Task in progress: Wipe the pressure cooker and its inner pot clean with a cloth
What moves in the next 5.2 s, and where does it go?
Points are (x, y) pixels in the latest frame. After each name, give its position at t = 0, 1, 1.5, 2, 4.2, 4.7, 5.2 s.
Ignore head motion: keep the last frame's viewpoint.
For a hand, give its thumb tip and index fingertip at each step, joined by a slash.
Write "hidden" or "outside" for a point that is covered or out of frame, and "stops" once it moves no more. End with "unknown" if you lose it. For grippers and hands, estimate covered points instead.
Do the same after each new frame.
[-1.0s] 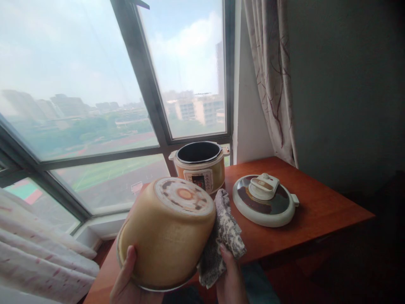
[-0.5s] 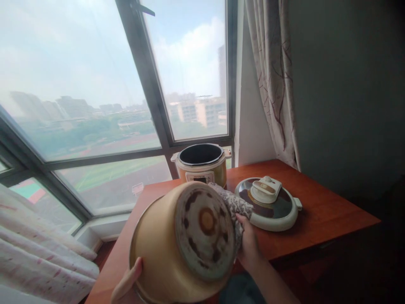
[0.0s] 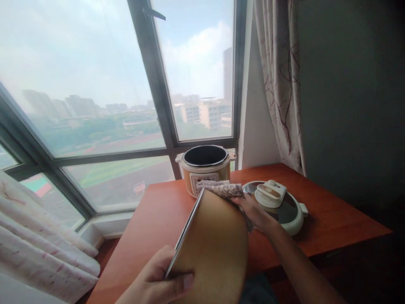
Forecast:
gold inner pot with black interior: (212, 247) (190, 235) (186, 233) (196, 232) (205, 218) stops
gray patterned cloth: (224, 191) (227, 200) (225, 227) (240, 220) (223, 225) (203, 265) (216, 255)
left hand: (193, 273)/(190, 265) (171, 233)/(174, 216) (179, 229)/(177, 221) (219, 254)/(215, 273) (201, 253)/(198, 225) (181, 243)/(177, 223) (221, 277)/(214, 257)
right hand: (229, 197)/(223, 195) (227, 209)/(222, 198) (223, 242)/(217, 231) (240, 224)/(234, 218) (250, 215)/(231, 208) unknown

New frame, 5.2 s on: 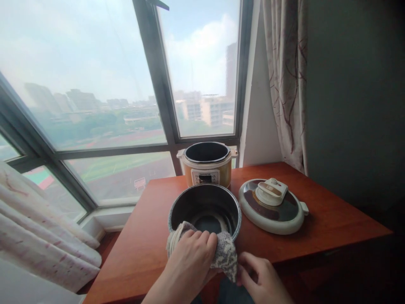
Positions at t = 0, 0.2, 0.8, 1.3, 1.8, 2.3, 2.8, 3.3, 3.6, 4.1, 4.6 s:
gold inner pot with black interior: (205, 216) (204, 216) (210, 218) (210, 217) (213, 221) (208, 220) (217, 222) (216, 219) (217, 221) (223, 225) (222, 225)
gray patterned cloth: (215, 250) (216, 248) (219, 253) (224, 251) (216, 257) (227, 255) (216, 258) (235, 255) (227, 264) (199, 232) (208, 203)
left hand: (220, 271)/(214, 251) (221, 267)/(214, 250) (222, 277)/(214, 254) (228, 272)/(218, 253) (218, 277)/(210, 256) (232, 276)/(220, 259) (218, 282)/(212, 257) (237, 277)/(227, 256) (232, 297)/(221, 260) (193, 247)/(200, 232) (205, 204)/(210, 201)

